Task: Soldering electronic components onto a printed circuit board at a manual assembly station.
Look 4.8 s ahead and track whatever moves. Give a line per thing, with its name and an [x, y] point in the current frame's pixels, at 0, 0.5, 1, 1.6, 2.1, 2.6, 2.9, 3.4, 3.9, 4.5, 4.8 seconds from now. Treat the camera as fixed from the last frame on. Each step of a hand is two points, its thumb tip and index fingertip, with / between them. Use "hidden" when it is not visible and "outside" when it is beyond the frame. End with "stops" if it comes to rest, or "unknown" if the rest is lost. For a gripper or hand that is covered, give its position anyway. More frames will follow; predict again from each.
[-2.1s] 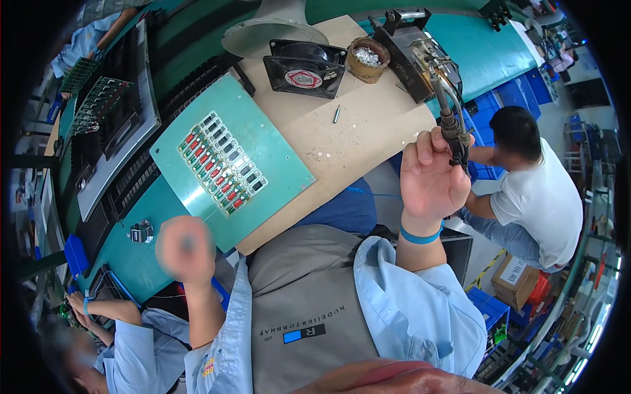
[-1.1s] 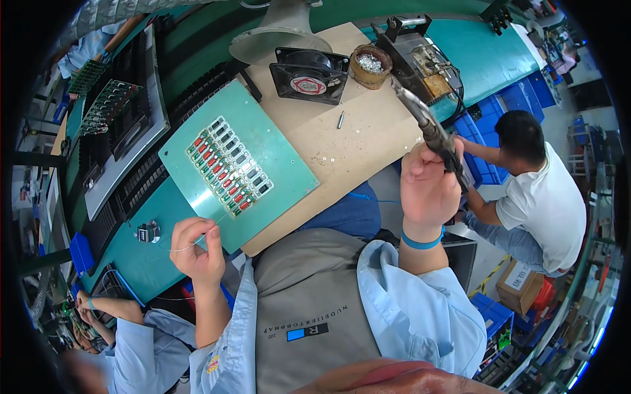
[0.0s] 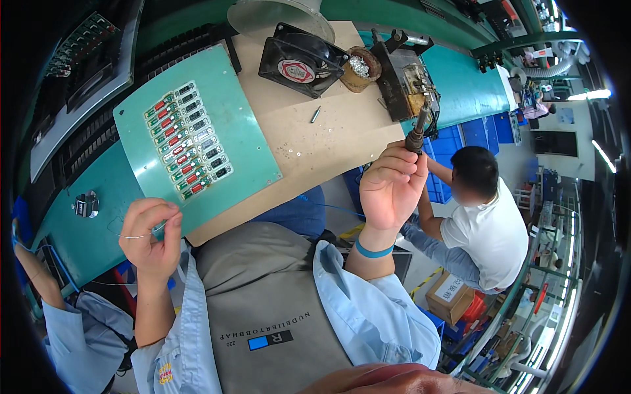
soldering iron: [415, 141] [415, 143] [413, 141] [424, 123] [408, 103] [393, 87] [377, 72] [367, 70] stops
solder wire: hidden [148, 231] [151, 233] [171, 233] [164, 236] [157, 239] [158, 244] [143, 206] [116, 206] [74, 223] [80, 235]
right hand: [424, 157]/[410, 141] [425, 160]/[410, 140] [421, 157]/[409, 142] [430, 149]/[427, 133] unknown

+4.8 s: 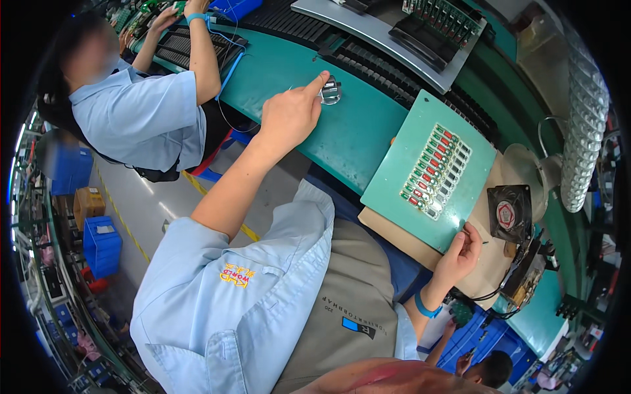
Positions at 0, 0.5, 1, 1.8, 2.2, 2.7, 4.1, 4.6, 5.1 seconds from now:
solder wire: [292, 90] [367, 144] [381, 126] [397, 183] [402, 191] [395, 181] [396, 188] [378, 157] [390, 153]
green fixture with hinged orange lid: [430, 173] [430, 173] [432, 177] [449, 207] [434, 188] [427, 167] [420, 167] stops
left hand: [307, 101]/[322, 75] [367, 158]/[380, 145] [393, 161]/[399, 148] [404, 196]/[418, 200] [401, 199]/[410, 209] [393, 188]/[409, 195] [385, 197]/[402, 197] [370, 182]/[381, 171] [373, 179]/[376, 169]
right hand: [457, 237]/[465, 226] [460, 224]/[472, 210] [472, 218]/[479, 206] [512, 259]/[512, 228] [479, 231]/[477, 206] [462, 209]/[458, 191] [466, 186]/[480, 172] [435, 221]/[444, 213] [421, 229]/[428, 223]

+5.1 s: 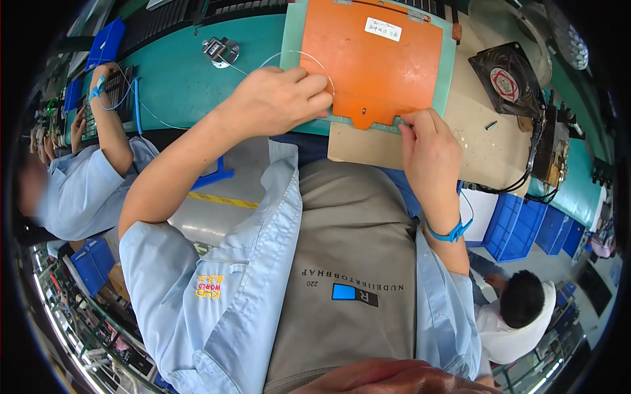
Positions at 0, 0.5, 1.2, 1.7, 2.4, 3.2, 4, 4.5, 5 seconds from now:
solder wire: [320, 67] [283, 71] outside outside outside [273, 44] [250, 35] [151, 26] [191, 5]
green fixture with hinged orange lid: [369, 67] [367, 62] [369, 52] [367, 49] [364, 55] [363, 62] stops
circuit board panel with red components: hidden hidden [369, 57] [369, 57] [369, 57] [360, 56] [358, 52] outside hidden
left hand: [319, 106]/[313, 93] [293, 86]/[283, 84] outside outside outside [288, 67]/[282, 29] [282, 57]/[286, 35] outside unknown
right hand: [406, 133]/[410, 123] [369, 128]/[365, 118] [444, 3]/outside [418, 19]/outside [400, 36]/outside [385, 81]/[367, 30] [438, 67]/[436, 48] [444, 128]/[446, 113] [443, 141]/[444, 128]

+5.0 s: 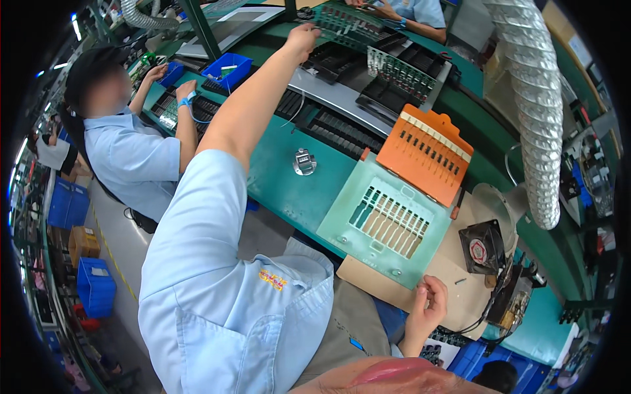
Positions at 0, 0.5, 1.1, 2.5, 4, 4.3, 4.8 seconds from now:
solder wire: [301, 98] [314, 112] [308, 107] [297, 109] [371, 23] [307, 40] [256, 249]
circuit board panel with red components: [346, 30] [361, 36] [357, 35] [350, 43] [406, 42] [406, 42] hidden
green circuit board panel: [400, 74] [400, 74] [400, 74] [400, 74] [407, 63] [398, 78] [372, 249]
left hand: [330, 34]/[330, 29] [329, 46]/[329, 39] [327, 47]/[328, 40] [323, 47]/[326, 42] [381, 43]/[387, 42] [346, 60]/[358, 56] [324, 247]/[336, 258]
right hand: [420, 289]/[424, 280] [430, 285]/[432, 276] [434, 280]/[438, 272] [421, 285]/[425, 275] [417, 294]/[422, 285] [418, 292]/[422, 284] [431, 296]/[423, 287]

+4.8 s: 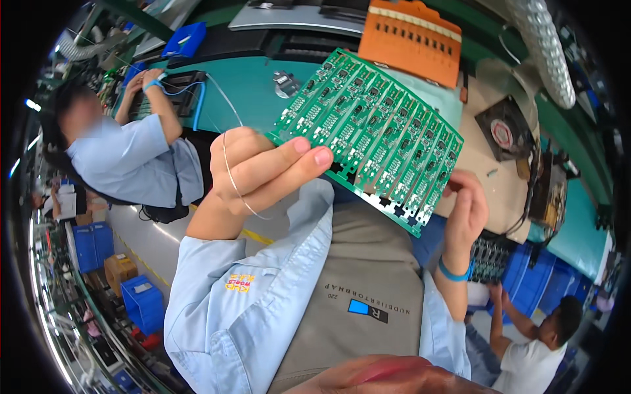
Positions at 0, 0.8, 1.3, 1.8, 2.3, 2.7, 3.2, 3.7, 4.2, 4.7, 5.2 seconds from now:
solder wire: [230, 172] [286, 152] [300, 135] [337, 160] [293, 126] [349, 116] [278, 74] [326, 110] [331, 116] [329, 110] [319, 103]
green circuit board panel: [370, 136] [387, 184] [386, 162] [407, 156] [384, 182] [387, 203] [413, 144] [407, 121] [407, 122] [406, 120] [420, 114]
left hand: [311, 147]/[324, 152] [351, 153]/[360, 155] [351, 133]/[355, 135] [364, 164]/[369, 166] [350, 128]/[347, 132] [379, 134]/[374, 137] [315, 86]/[313, 59] [340, 129]/[345, 104] [351, 138]/[352, 117] [346, 136]/[349, 117] [358, 133]/[355, 120]
right hand: [462, 188]/[450, 179] [438, 218]/[437, 221] [427, 203]/[427, 206] [470, 157]/[462, 159] [445, 195]/[431, 197] [449, 181]/[432, 179] [460, 164]/[451, 168] [450, 143]/[445, 148] [451, 143]/[444, 146] [444, 144]/[437, 146] [450, 146]/[443, 157]

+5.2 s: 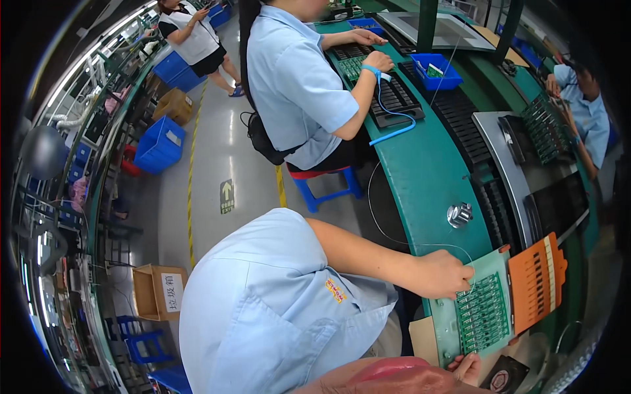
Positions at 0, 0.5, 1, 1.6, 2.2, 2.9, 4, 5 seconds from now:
solder wire: [456, 247] [460, 249] [462, 283] [458, 281] [453, 276] [457, 277] [480, 244] hidden
left hand: [449, 293]/[458, 285] [453, 291]/[454, 285] [449, 288]/[458, 285] [448, 288]/[460, 285] [444, 283]/[459, 281] [446, 287]/[462, 282] [479, 276]/[490, 268] [564, 239]/[579, 221]
right hand: [472, 353]/[460, 353] [475, 351]/[464, 352] [466, 350]/[464, 352] [460, 351]/[467, 351] [458, 350]/[471, 348] [455, 350]/[471, 346] [452, 351]/[473, 346] [437, 348]/[448, 350]

